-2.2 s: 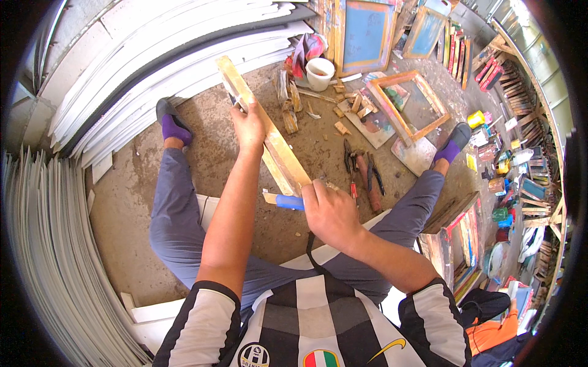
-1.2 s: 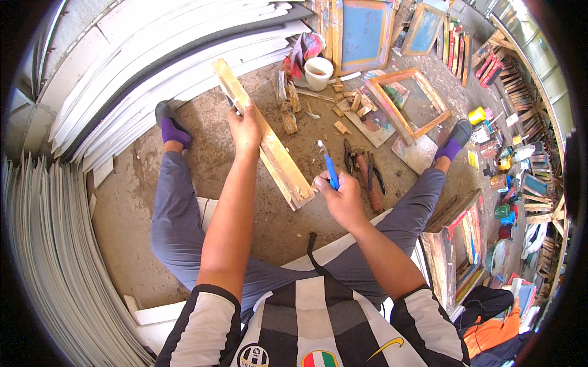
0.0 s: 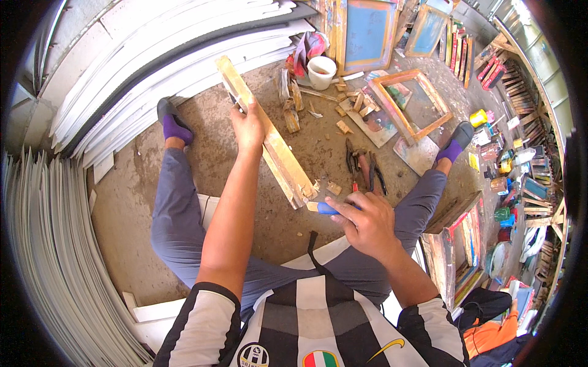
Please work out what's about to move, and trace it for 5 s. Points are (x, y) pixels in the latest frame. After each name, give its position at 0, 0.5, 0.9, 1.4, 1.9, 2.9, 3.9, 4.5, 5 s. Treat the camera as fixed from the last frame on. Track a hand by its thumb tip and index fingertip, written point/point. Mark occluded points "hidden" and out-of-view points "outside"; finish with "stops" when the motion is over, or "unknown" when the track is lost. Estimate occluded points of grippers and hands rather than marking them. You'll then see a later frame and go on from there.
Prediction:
blue utility knife: (329, 209) (324, 205) (319, 204) (323, 196) (302, 189) (310, 182) (315, 172) (317, 143) (329, 150)
right hand: (336, 220)/(331, 201) (333, 215)/(327, 199) (326, 214)/(320, 198) (317, 204)/(324, 188) (317, 194)/(316, 184) (310, 188)/(316, 181) (305, 175)/(311, 173) (300, 153)/(305, 157) (311, 156)/(310, 157)

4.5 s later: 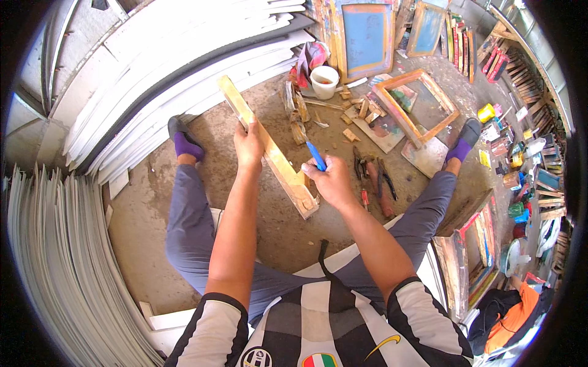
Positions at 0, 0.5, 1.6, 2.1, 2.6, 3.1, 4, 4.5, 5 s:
blue utility knife: (316, 156) (328, 162) hidden (344, 192) (344, 192) (344, 192) (344, 192) (344, 192) hidden
right hand: (304, 166)/(309, 169) (314, 167)/(313, 168) (338, 177)/(344, 173) (295, 180)/(303, 178) (318, 164)/(321, 169) (290, 172)/(296, 166) (286, 159)/(294, 154) (299, 143)/(306, 145) (286, 142)/(295, 140)

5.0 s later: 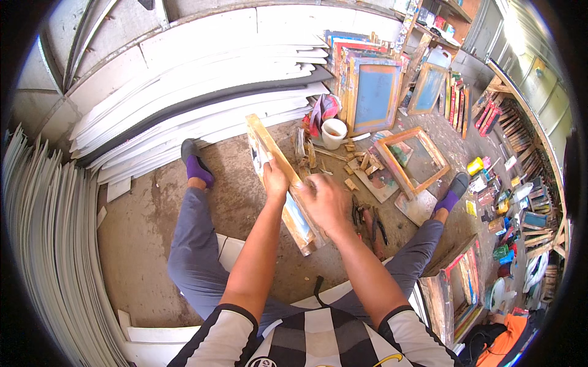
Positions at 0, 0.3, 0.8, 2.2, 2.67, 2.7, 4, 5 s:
wooden screen printing frame: (288, 183) (288, 181) (288, 183) (285, 183) (281, 182) (283, 182) (279, 181) (273, 192)
left hand: (271, 155)/(272, 161) (269, 156)/(272, 160) (269, 157)/(273, 162) (265, 159)/(269, 159) (267, 159)/(276, 162) (269, 159)/(277, 162) (267, 158)/(279, 165) (256, 166)/(262, 175)
right hand: (305, 183)/(312, 183) (298, 187)/(303, 185) (309, 175)/(314, 182) (299, 167)/(304, 173) (285, 173)/(291, 170) (286, 172)/(292, 170) (287, 159)/(295, 162) (279, 178)/(286, 191)

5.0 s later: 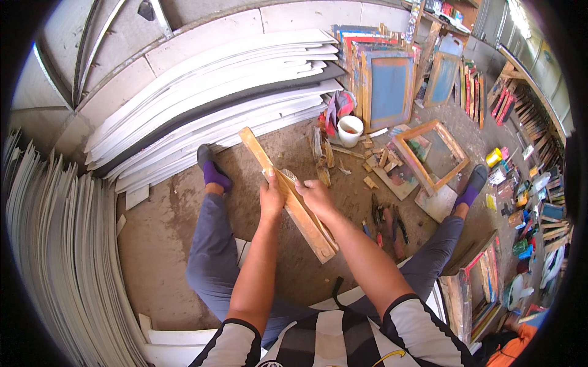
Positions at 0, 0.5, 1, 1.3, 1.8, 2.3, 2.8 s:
left hand: (271, 170)/(278, 179) (270, 167)/(280, 170) (275, 197)/(272, 198) (268, 205)/(268, 205) (262, 207)/(263, 206) (250, 211)/(252, 207) (250, 213)/(253, 209)
right hand: (295, 182)/(303, 194) (310, 228)/(320, 233) (293, 219)/(297, 229) (279, 243)/(285, 242) (282, 242)/(280, 240) (280, 262)/(289, 247) (271, 254)/(276, 249)

